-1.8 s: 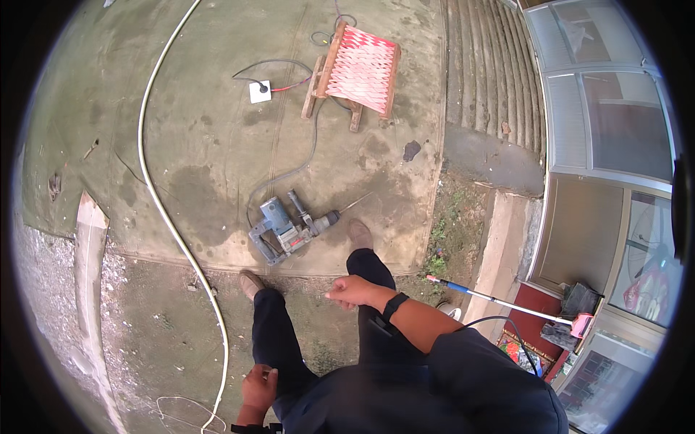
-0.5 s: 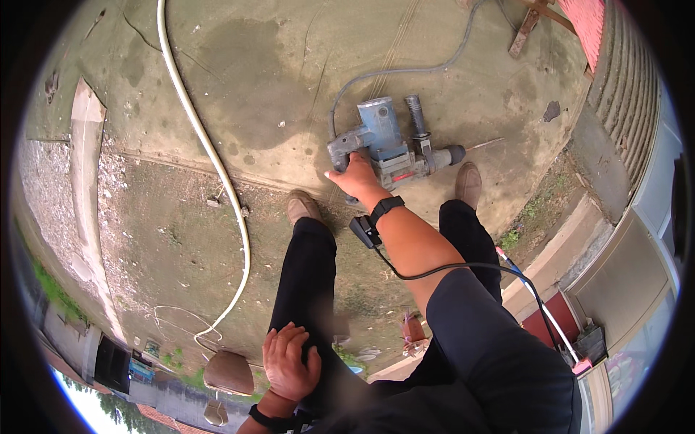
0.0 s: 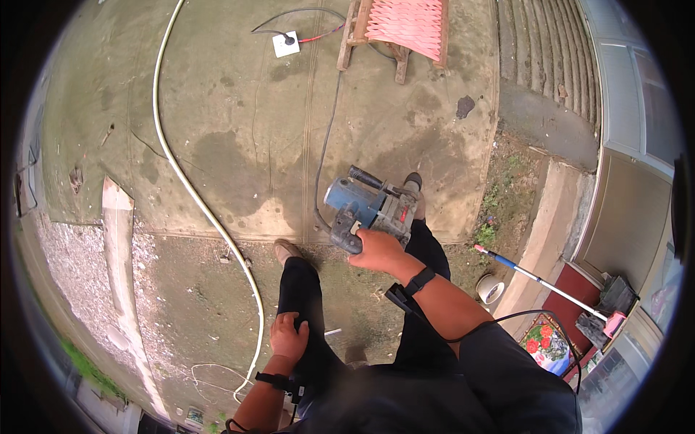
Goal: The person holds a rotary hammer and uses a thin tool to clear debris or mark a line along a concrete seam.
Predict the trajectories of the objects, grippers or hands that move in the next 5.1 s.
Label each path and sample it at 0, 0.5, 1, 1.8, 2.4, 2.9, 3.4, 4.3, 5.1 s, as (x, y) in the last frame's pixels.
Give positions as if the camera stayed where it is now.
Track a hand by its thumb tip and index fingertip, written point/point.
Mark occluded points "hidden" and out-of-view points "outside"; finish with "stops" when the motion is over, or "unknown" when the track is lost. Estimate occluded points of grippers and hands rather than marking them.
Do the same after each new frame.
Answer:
blue-gray rotary hammer: (375, 210) (491, 181) (519, 158) (500, 176) (497, 155) (491, 147) (500, 156) (582, 38) outside
wooden folding stool with pink woven seat: (402, 24) (402, 24) (402, 24) outside (184, 110) (233, 185) (245, 203) (256, 160) (256, 160)
left hand: (302, 324)/(296, 316) (352, 256)/(335, 247) (364, 47)/(334, 43) outside (182, 128)/(190, 140) (242, 224)/(251, 229) (241, 212)/(233, 218) outside outside
right hand: (353, 258)/(360, 239) (486, 226)/(478, 208) (517, 218)/(518, 208) (496, 253)/(501, 245) (507, 224)/(505, 213) (511, 218)/(509, 208) (501, 218)/(499, 203) (589, 83)/(583, 73) outside

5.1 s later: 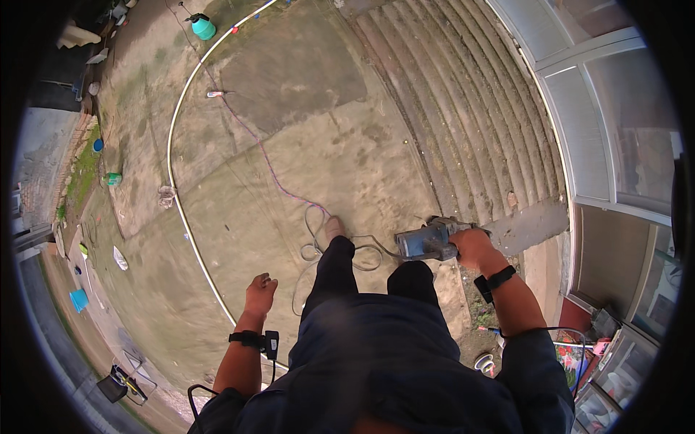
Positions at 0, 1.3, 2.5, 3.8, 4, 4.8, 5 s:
blue-gray rotary hammer: (430, 241) (358, 89) (311, 108) (308, 115) (312, 114) (347, 78) (340, 75)
left hand: (276, 281)/(268, 274) (342, 114)/(341, 95) (300, 105)/(298, 106) (295, 111)/(291, 113) (304, 119)/(303, 114) (342, 88)/(339, 88) (334, 84)/(332, 83)
right hand: (461, 254)/(455, 248) (346, 106)/(345, 108) (361, 106)/(361, 111) (365, 111)/(365, 114) (370, 113)/(370, 117) (376, 124)/(373, 129) (380, 124)/(376, 128)

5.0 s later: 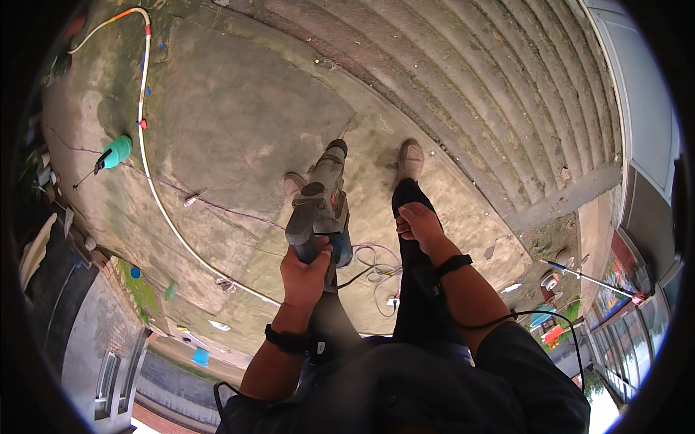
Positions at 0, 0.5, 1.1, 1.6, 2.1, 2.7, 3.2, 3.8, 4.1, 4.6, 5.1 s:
blue-gray rotary hammer: (319, 206) (295, 202) (322, 194) (330, 186) (329, 185) (330, 178) (328, 179) (327, 186) (320, 205) (318, 230) (328, 234)
left hand: (326, 251)/(320, 239) (306, 246)/(298, 237) (331, 242)/(322, 231) (335, 231)/(327, 220) (334, 221)/(323, 210) (339, 203)/(330, 195) (337, 206)/(329, 196) (336, 215)/(329, 206) (332, 242)/(320, 224) (331, 265)/(320, 249) (344, 264)/(335, 251)
right hand: (402, 209)/(399, 211) (404, 217)/(401, 217) (408, 219)/(404, 219) (412, 218)/(407, 217) (406, 219)/(402, 220) (342, 251)/(343, 242) (340, 247)/(340, 241) (343, 253)/(344, 245) (348, 268)/(347, 259) (341, 282)/(341, 274) (346, 287)/(347, 275)

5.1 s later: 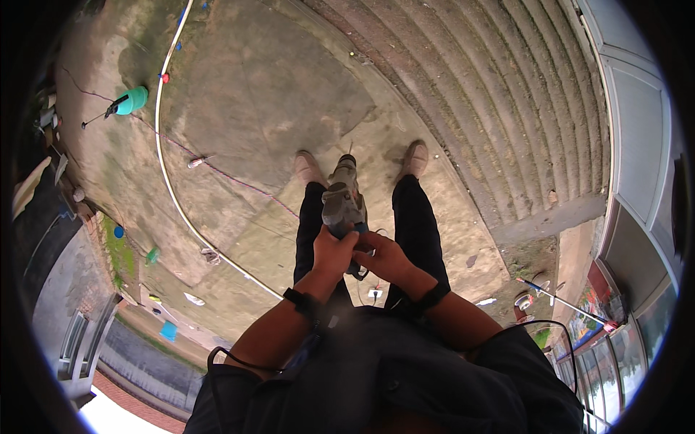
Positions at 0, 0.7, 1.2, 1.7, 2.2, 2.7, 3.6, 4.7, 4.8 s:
blue-gray rotary hammer: (343, 204) (331, 204) (272, 202) (256, 204) (251, 206) (256, 205) (291, 185) (267, 164) (266, 164)
left hand: (354, 233)/(345, 222) (337, 234)/(330, 219) (259, 244)/(249, 226) (241, 241)/(233, 227) (235, 241)/(228, 227) (241, 239)/(234, 226) (307, 215)/(296, 202) (277, 178)/(274, 181) (277, 178)/(273, 181)
right hand: (353, 255)/(354, 245) (384, 207)/(388, 201) (391, 126)/(406, 111) (389, 109)/(402, 100) (383, 112)/(399, 103) (388, 109)/(399, 101) (316, 245)/(319, 220) (272, 208)/(282, 195) (272, 209)/(282, 195)

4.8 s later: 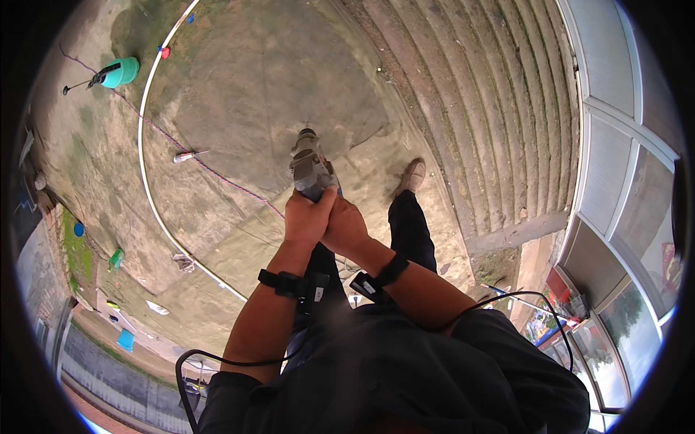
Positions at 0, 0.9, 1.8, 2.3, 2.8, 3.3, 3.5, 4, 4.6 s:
blue-gray rotary hammer: (311, 170) (310, 185) (319, 191) (324, 194) (350, 207) (364, 232) (380, 240) (399, 263) (301, 306)
left hand: (332, 187)/(315, 189) (316, 196)/(311, 194) (333, 207)/(329, 211) (334, 207)/(330, 207) (358, 232)/(350, 229) (376, 255)/(363, 252) (388, 263)/(378, 261) (391, 283)/(388, 276) (300, 316)/(297, 308)
right hand: (312, 219)/(322, 205) (577, 362)/(584, 369) (597, 355)/(602, 360) (378, 265)/(376, 227) (349, 261)/(360, 237) (352, 278)/(365, 260) (366, 287)/(378, 269) (419, 303)/(427, 284) (405, 298)/(408, 284)

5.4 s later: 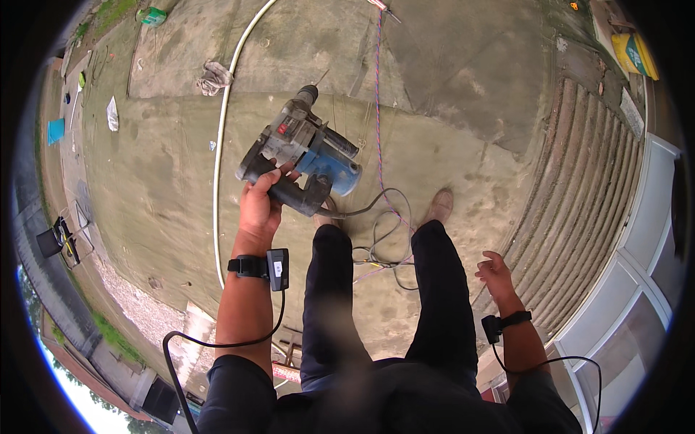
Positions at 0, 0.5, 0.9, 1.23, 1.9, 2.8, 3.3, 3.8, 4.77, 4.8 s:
blue-gray rotary hammer: (300, 145) (261, 168) (263, 169) (271, 161) stops
screwdriver with stars-and-stripes handle: (381, 5) (381, 5) (381, 5) (381, 5) (381, 5) (380, 6) (394, 15) (531, 64) (550, 117) (550, 116)
left hand: (276, 174)/(277, 162) (235, 189)/(239, 190) (237, 186)/(240, 188) (260, 219)/(260, 220) (333, 109)/(325, 97) (350, 4)/(359, 6) (366, 20)/(368, 20) (516, 53)/(507, 47) (547, 114)/(546, 110) (547, 113)/(546, 110)
right hand: (480, 267)/(483, 254) (479, 246)/(483, 233) (488, 235)/(493, 224) (484, 257)/(488, 245) (491, 219)/(488, 209) (404, 91)/(407, 94) (420, 102)/(418, 106) (545, 158)/(535, 153) (522, 178)/(514, 175) (521, 178)/(514, 175)

